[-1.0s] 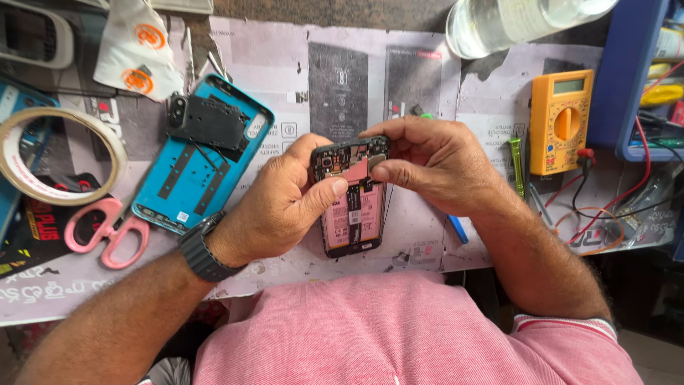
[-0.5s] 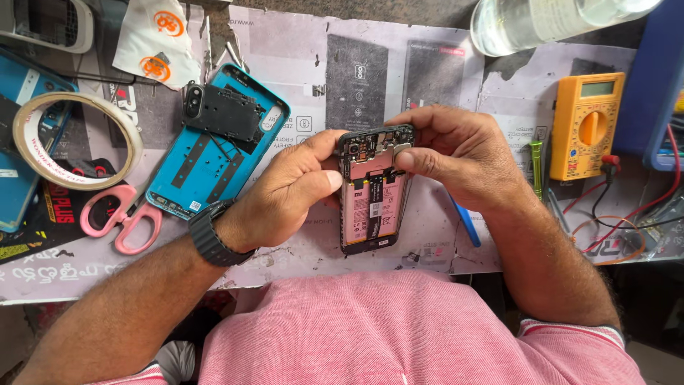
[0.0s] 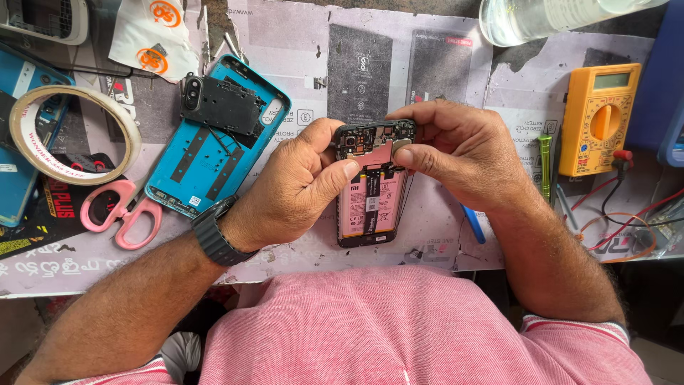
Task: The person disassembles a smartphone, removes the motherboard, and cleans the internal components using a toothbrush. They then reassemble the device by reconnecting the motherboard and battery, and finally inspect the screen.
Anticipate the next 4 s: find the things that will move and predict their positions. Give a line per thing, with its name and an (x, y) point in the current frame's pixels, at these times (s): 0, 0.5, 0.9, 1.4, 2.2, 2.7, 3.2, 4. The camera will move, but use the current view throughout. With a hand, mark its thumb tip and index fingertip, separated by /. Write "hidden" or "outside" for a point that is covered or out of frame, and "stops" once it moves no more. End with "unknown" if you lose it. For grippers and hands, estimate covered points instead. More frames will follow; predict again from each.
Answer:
left hand: (353, 165)/(362, 140) (355, 165)/(359, 146) (357, 162)/(356, 148) (360, 164)/(355, 150) (360, 167)/(351, 156) (352, 157)/(352, 152) (361, 170)/(349, 156) (359, 172)/(355, 140)
right hand: (403, 156)/(390, 121) (406, 157)/(389, 123) (400, 158)/(388, 129) (382, 157)/(381, 136) (380, 162)/(382, 142) (380, 165)/(384, 148) (379, 163)/(383, 144) (423, 108)/(425, 94)

